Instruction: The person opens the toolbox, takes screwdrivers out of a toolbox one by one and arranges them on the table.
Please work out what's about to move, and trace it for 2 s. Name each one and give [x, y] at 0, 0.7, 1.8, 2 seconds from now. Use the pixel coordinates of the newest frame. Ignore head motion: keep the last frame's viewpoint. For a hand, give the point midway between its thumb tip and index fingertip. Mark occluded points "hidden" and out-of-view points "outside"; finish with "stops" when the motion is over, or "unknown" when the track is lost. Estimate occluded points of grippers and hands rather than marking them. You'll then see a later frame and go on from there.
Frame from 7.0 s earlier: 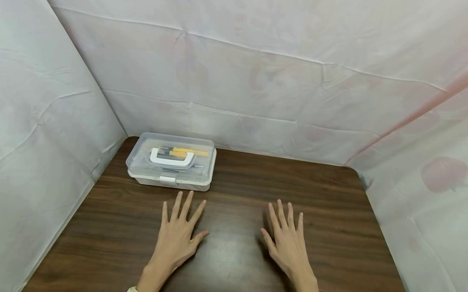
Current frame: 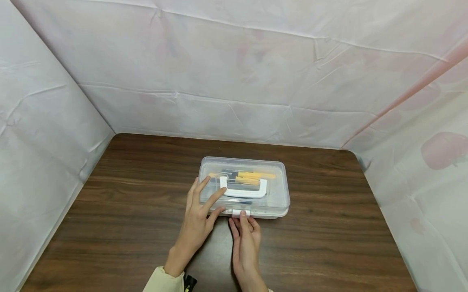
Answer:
right hand: [244, 215] [244, 213] [243, 227] [244, 225]

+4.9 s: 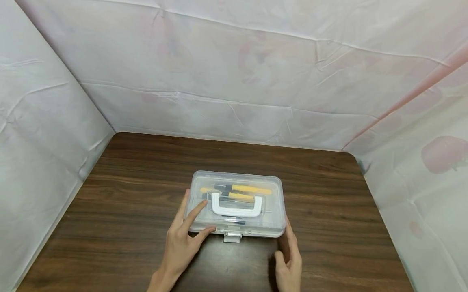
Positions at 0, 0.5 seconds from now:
left hand: [208, 218] [195, 198]
right hand: [282, 239] [289, 225]

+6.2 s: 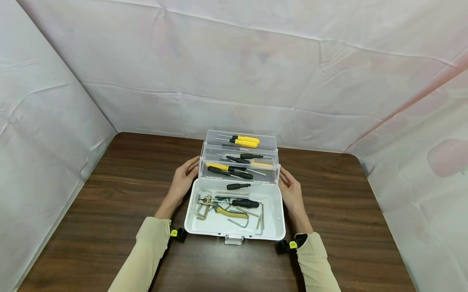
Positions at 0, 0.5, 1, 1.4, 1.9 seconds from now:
left hand: [197, 162] [198, 170] stops
right hand: [276, 171] [280, 177] [278, 180] [255, 184] [234, 188]

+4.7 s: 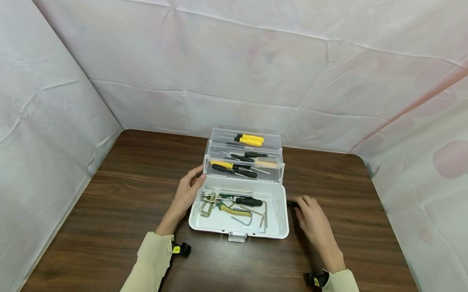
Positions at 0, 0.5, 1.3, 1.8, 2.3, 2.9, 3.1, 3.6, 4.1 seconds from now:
small black screwdriver: [295, 204] [296, 207] [300, 213] stops
right hand: [294, 205] [295, 208] [294, 206] [290, 206] [276, 207] [252, 211] [248, 210] stops

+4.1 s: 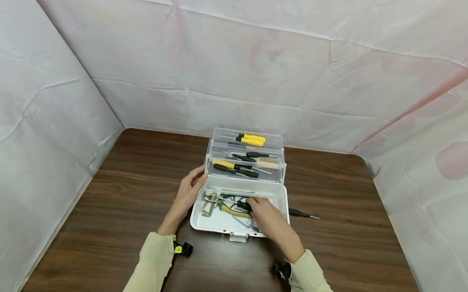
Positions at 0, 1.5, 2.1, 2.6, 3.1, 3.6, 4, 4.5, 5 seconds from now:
large black-handled screwdriver: [242, 204] [247, 210] [262, 210] [278, 209] [303, 211] [319, 221] [315, 227] stops
right hand: [248, 210] [253, 215] [269, 215] [286, 213] [310, 217] [326, 229] [322, 233] stops

